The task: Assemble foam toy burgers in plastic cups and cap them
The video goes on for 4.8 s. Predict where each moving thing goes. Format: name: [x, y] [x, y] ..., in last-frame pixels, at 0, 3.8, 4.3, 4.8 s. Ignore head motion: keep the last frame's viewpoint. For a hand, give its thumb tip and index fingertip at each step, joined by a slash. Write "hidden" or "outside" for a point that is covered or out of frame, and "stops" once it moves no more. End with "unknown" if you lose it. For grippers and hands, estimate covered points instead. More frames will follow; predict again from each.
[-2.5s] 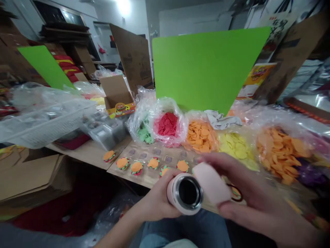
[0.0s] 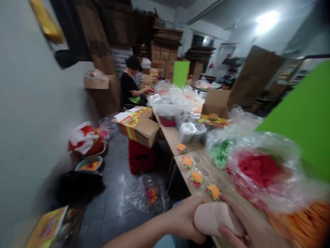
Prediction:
foam toy burger in clear plastic case: [181, 147] [181, 147] [181, 147] [172, 148]

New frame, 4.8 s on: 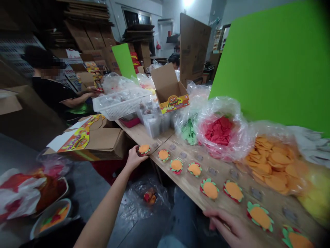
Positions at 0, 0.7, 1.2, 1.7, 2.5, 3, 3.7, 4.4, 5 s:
foam toy burger in clear plastic case: [144, 149] [222, 211] outside [259, 240] outside outside outside outside outside
left hand: [147, 156]/[139, 146] [213, 202]/[214, 194] [247, 232]/outside [267, 238]/[258, 217] outside outside outside outside outside
right hand: [214, 218]/[206, 217] [265, 201]/[254, 190] outside [291, 246]/[271, 242] outside outside outside outside outside

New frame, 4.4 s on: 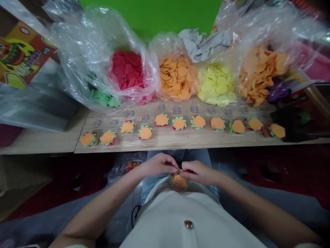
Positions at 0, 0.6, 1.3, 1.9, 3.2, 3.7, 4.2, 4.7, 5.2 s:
foam toy burger in clear plastic case: [179, 182] [182, 179] [186, 187] [187, 193] [184, 181] [183, 180] [172, 186] [174, 190] [178, 189]
left hand: [177, 170]/[178, 171] [178, 168]/[178, 164] [183, 182]/[184, 176] [187, 183]/[188, 183] [178, 173]/[179, 172] [178, 171]/[179, 172] [171, 176]/[174, 174] [174, 182]/[176, 180] [178, 179]/[177, 178]
right hand: [182, 176]/[190, 176] [185, 167]/[190, 174] [191, 182]/[198, 185] [192, 187]/[197, 192] [192, 178]/[198, 181] [191, 175]/[194, 179] [176, 177]/[177, 178] [180, 182]/[182, 185] [181, 179]/[190, 184]

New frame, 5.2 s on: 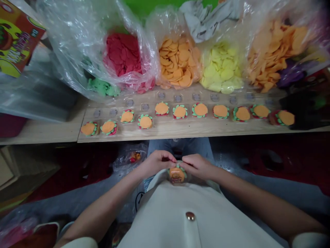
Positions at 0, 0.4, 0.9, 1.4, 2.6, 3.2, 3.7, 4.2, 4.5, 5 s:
foam toy burger in clear plastic case: [177, 174] [180, 172] [181, 172] [185, 159] [183, 176] [180, 169] [180, 175] [174, 172] [174, 161] [189, 138]
left hand: [178, 165]/[177, 164] [174, 162]/[173, 161] [180, 160]/[179, 159] [181, 156]/[180, 154] [178, 169]/[177, 162] [173, 161]/[172, 162] [177, 168]/[177, 165] [173, 161]/[173, 163] [168, 149]/[167, 152] [183, 136]/[181, 133]
right hand: [181, 166]/[190, 170] [185, 164]/[192, 170] [182, 158]/[188, 164] [190, 150]/[194, 158] [179, 162]/[183, 164] [187, 160]/[190, 162] [185, 169]/[188, 171] [182, 167]/[184, 168] [185, 153]/[186, 159] [202, 139]/[198, 148]

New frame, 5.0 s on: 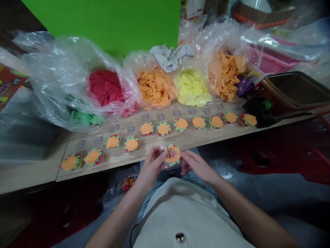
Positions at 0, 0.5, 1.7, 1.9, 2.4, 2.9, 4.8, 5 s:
foam toy burger in clear plastic case: [172, 154] [177, 133] [199, 125] [200, 127] [202, 126] [188, 127] [53, 155] [53, 155]
foam toy burger in clear plastic case: [71, 163] [71, 163] [71, 163] [71, 163] [71, 163] [71, 163] [39, 181] [58, 180]
left hand: [166, 153]/[164, 151] [187, 133]/[183, 125] [207, 123]/[210, 123] [210, 127]/[210, 125] [213, 124]/[207, 118] [194, 127]/[185, 118] [36, 188]/[39, 190] [49, 188]/[52, 190]
right hand: [183, 153]/[182, 162] [247, 127]/[245, 130] [281, 117]/[281, 118] [282, 119]/[283, 121] [267, 123]/[263, 124] [208, 130]/[207, 114] [139, 173]/[138, 173] [113, 146]/[112, 147]

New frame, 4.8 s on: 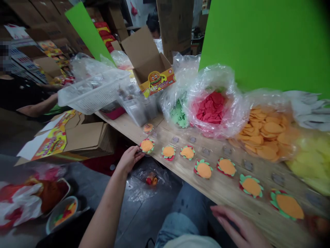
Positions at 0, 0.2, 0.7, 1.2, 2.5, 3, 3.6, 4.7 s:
foam toy burger in clear plastic case: [147, 145] [161, 158] [238, 200] [261, 231] outside outside [265, 246] outside
left hand: [140, 146]/[140, 148] [152, 158]/[151, 159] [215, 184]/[211, 185] [235, 206]/[230, 210] outside outside/[249, 237] [257, 241]/[241, 217] outside
right hand: [221, 220]/[212, 213] [211, 168]/[201, 163] [251, 225]/[251, 186] [272, 236]/[271, 209] outside outside outside outside

